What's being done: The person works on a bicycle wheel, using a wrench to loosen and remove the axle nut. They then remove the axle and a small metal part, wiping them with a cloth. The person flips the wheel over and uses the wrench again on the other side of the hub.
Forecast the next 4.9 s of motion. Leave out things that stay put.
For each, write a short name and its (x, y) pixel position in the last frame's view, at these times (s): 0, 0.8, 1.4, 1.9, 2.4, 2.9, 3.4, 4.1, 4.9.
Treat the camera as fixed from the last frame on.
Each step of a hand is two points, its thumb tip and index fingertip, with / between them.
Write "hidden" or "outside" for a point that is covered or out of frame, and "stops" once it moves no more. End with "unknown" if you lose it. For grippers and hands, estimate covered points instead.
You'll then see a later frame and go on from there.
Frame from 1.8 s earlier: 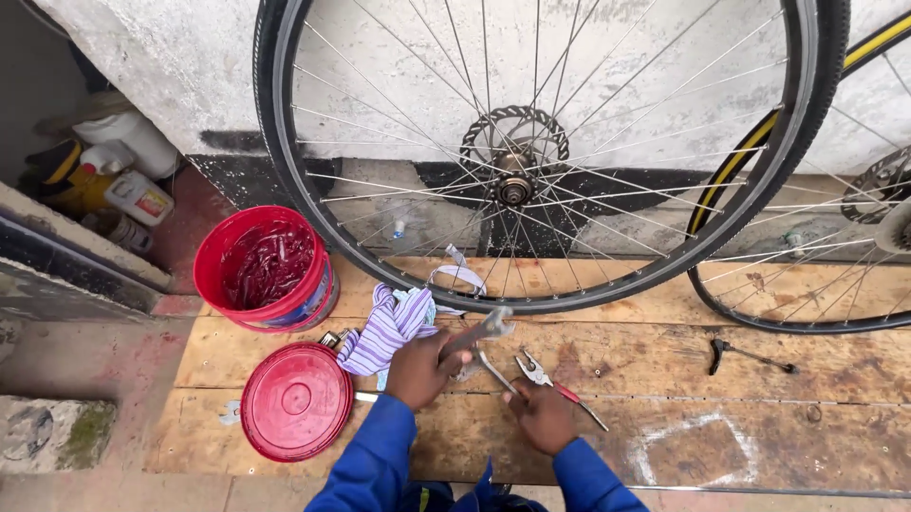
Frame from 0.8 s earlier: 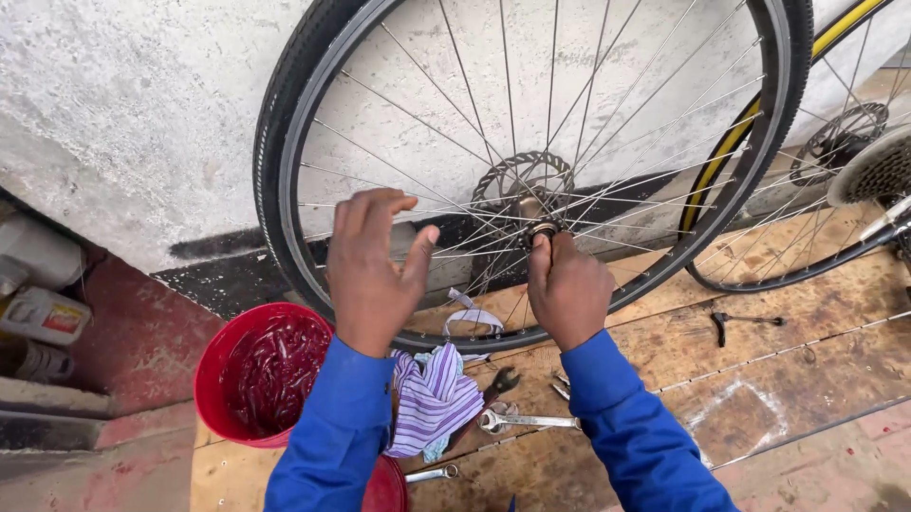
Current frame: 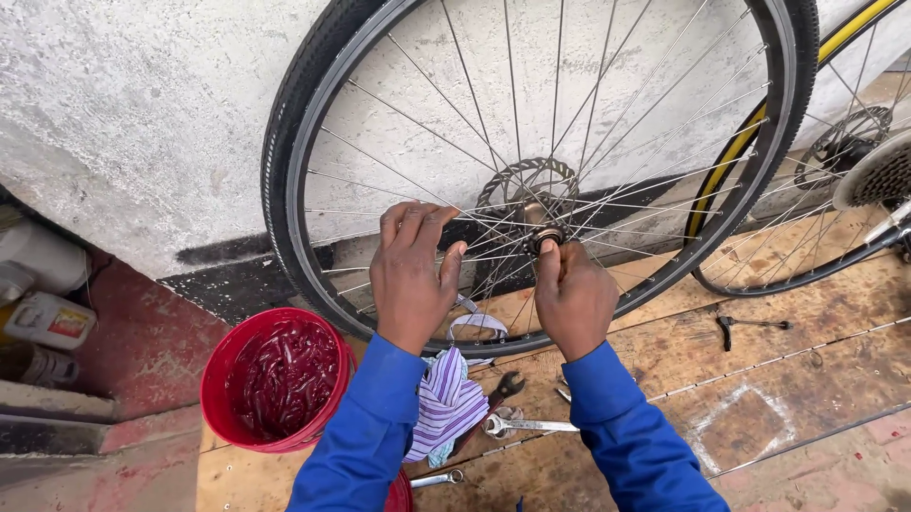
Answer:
purple striped cloth: (446, 404) (446, 404) (457, 395) (496, 384) (555, 395) (514, 389) (487, 446) (400, 389) (396, 417)
quick-release skewer rod with black lever: (749, 323) (749, 323) (749, 323) (749, 323) (749, 323) (749, 323) (761, 317) (711, 366) (718, 353)
small black skewer nut: (784, 324) (784, 324) (784, 324) (784, 324) (784, 324) (784, 324) (792, 319) (679, 359) (682, 324)
left hand: (459, 244)/(456, 216) (463, 248)/(457, 214) (466, 416)/(451, 368) (461, 361)/(467, 359) (563, 423)/(550, 392) (513, 358)/(511, 387) (500, 442)/(488, 463) (429, 384)/(388, 372) (531, 380)/(529, 374)
right hand: (556, 244)/(548, 273) (556, 241)/(539, 272) (563, 419)/(568, 442) (577, 417)/(555, 423) (579, 403)/(561, 413) (674, 395)/(664, 428) (731, 324)/(752, 317) (719, 372)/(718, 367) (737, 367)/(738, 360)

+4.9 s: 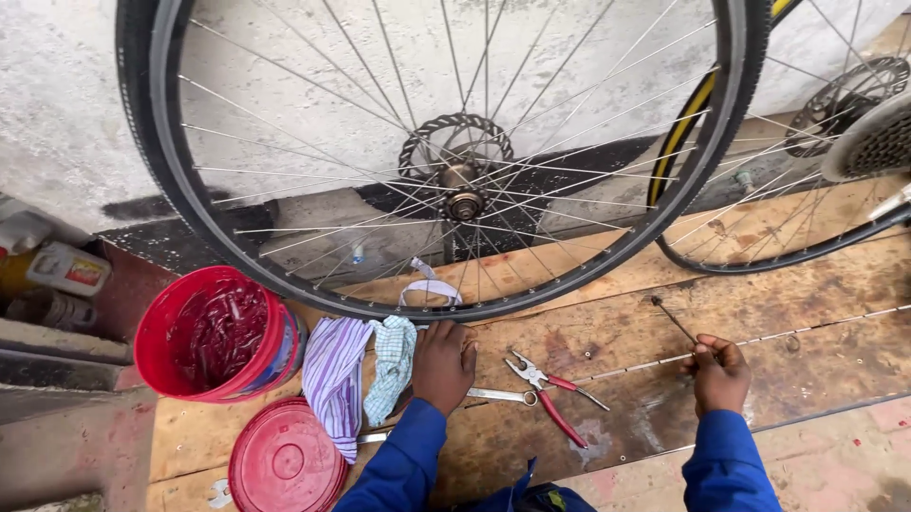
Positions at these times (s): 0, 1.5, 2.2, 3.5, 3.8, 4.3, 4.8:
quick-release skewer rod with black lever: (686, 331) (631, 334) (470, 341) (487, 351) stops
small black skewer nut: (656, 300) hidden (437, 312) (459, 323) stops
left hand: (468, 348)/(468, 341) (636, 302)/(632, 299) (440, 316)/(449, 311) (463, 322)/(474, 318) (462, 321)/(475, 319) (460, 321)/(473, 318) (474, 340)/(476, 341)
right hand: (699, 347)/(701, 340) (641, 339)/(630, 343) (478, 342)/(462, 354) (479, 356)/(484, 358) (483, 356)/(490, 353) (485, 361)/(493, 365) (491, 362)/(488, 357)

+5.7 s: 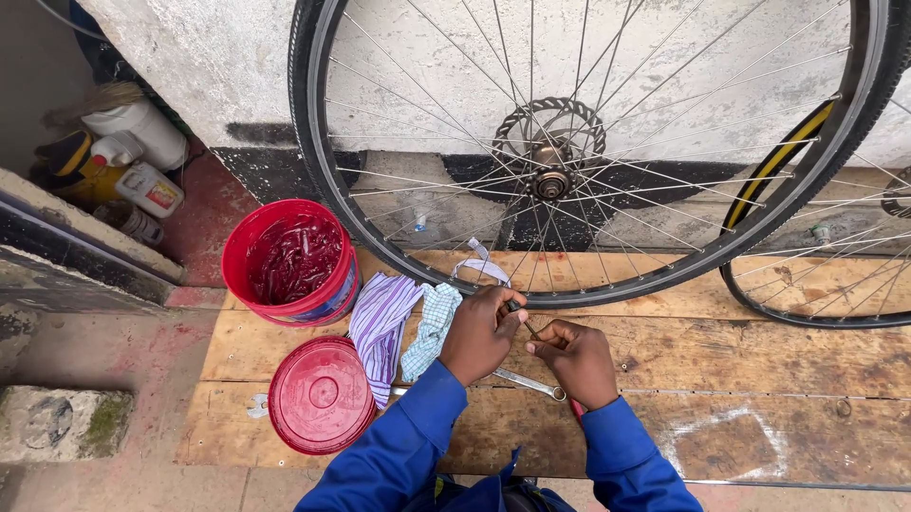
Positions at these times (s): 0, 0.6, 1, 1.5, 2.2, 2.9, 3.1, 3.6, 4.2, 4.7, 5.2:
quick-release skewer rod with black lever: (534, 331) (517, 331) (506, 330) (498, 319) (477, 324) (467, 316) (462, 319) (476, 312) (331, 249) (305, 253) (302, 271)
small black skewer nut: (512, 306) (502, 303) (491, 297) (480, 287) (458, 292) (448, 288) (445, 287) (426, 269) hidden hidden (314, 320)
left hand: (520, 311)/(520, 303) (504, 310)/(508, 298) (492, 302)/(497, 292) (483, 298)/(487, 288) (460, 301)/(467, 290) (452, 300)/(457, 288) (449, 296)/(455, 285) (429, 277)/(435, 269) (404, 291)/(410, 290) (353, 283)/(356, 282) (323, 323)/(321, 313)
right hand: (532, 350)/(533, 348) (516, 348)/(517, 352) (506, 345)/(505, 343) (497, 340)/(505, 341) (476, 344)/(485, 345) (470, 337)/(477, 337) (467, 335)/(467, 333) (478, 325)/(473, 325) (349, 249)/(340, 255) (329, 247)/(322, 252) (320, 266)/(320, 263)

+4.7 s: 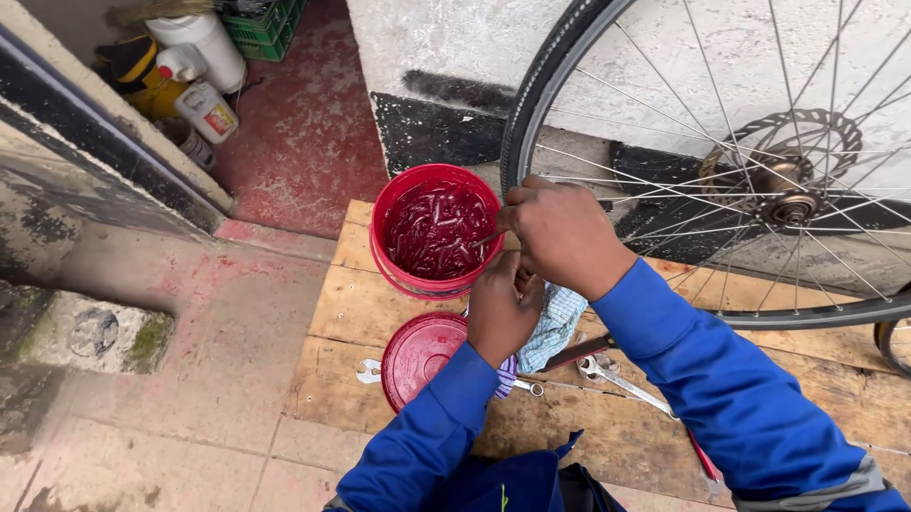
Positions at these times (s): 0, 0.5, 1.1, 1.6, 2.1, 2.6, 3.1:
quick-release skewer rod with black lever: (492, 238) (479, 256) (479, 260) (450, 254) (443, 269) (554, 270) (866, 359)
small black skewer nut: hidden (479, 309) (468, 307) (475, 310) (473, 312) (517, 316) (652, 305)
left hand: (529, 277)/(530, 276) (490, 313)/(488, 302) (477, 311)/(475, 302) (484, 315)/(482, 305) (481, 320)/(479, 311) (526, 321)/(525, 312) (663, 314)/(663, 303)
right hand: (523, 237)/(511, 239) (505, 254)/(499, 250) (497, 259)/(497, 251) (461, 252)/(458, 255) (464, 268)/(445, 256) (581, 282)/(565, 266) (882, 395)/(878, 368)

